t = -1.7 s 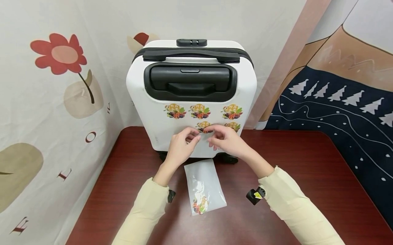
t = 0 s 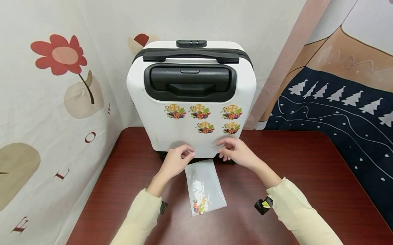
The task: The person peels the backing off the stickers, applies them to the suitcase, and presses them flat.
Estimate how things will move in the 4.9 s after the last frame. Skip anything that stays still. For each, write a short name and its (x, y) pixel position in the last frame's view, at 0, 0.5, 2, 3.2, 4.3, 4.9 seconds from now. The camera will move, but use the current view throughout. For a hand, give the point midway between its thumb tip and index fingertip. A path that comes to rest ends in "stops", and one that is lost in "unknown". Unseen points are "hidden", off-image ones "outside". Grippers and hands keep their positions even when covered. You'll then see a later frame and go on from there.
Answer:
white glossy backing sheet: (205, 187) (205, 187) (207, 183) (215, 178) (214, 183) (212, 180)
colorful fruit sticker: (200, 206) (200, 206) (202, 200) (207, 184) stops
left hand: (189, 154) (185, 179) (185, 189) (192, 171) (198, 172) (199, 171)
right hand: (212, 149) (214, 176) (218, 188) (225, 168) (208, 180) (208, 180)

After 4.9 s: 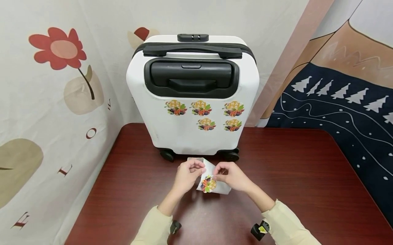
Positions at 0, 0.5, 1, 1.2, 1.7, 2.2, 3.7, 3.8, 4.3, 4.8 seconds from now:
colorful fruit sticker: (208, 184) (210, 185) (213, 181) (213, 180) (215, 179) (215, 180) (210, 162) (211, 162) (211, 163) (211, 160)
left hand: (200, 169) (199, 170) (192, 174) (189, 178) (184, 184) (182, 176) (196, 164) (196, 165) (197, 163) (197, 161)
right hand: (209, 178) (210, 179) (214, 178) (215, 179) (216, 178) (216, 176) (211, 171) (212, 169) (213, 168) (214, 163)

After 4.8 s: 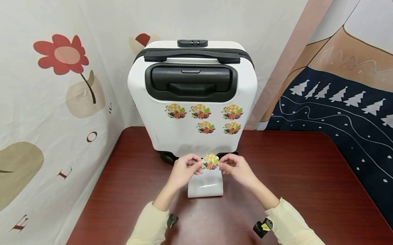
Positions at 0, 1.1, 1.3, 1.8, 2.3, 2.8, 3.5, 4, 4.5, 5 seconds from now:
colorful fruit sticker: (211, 162) (192, 142) (188, 137) (184, 129) stops
left hand: (197, 164) (177, 143) (173, 138) (169, 130) (169, 128) (170, 128) (169, 130) (174, 131) stops
right hand: (214, 166) (195, 146) (191, 141) (187, 134) (187, 132) (187, 132) (181, 135) (177, 132) (180, 139) (178, 142)

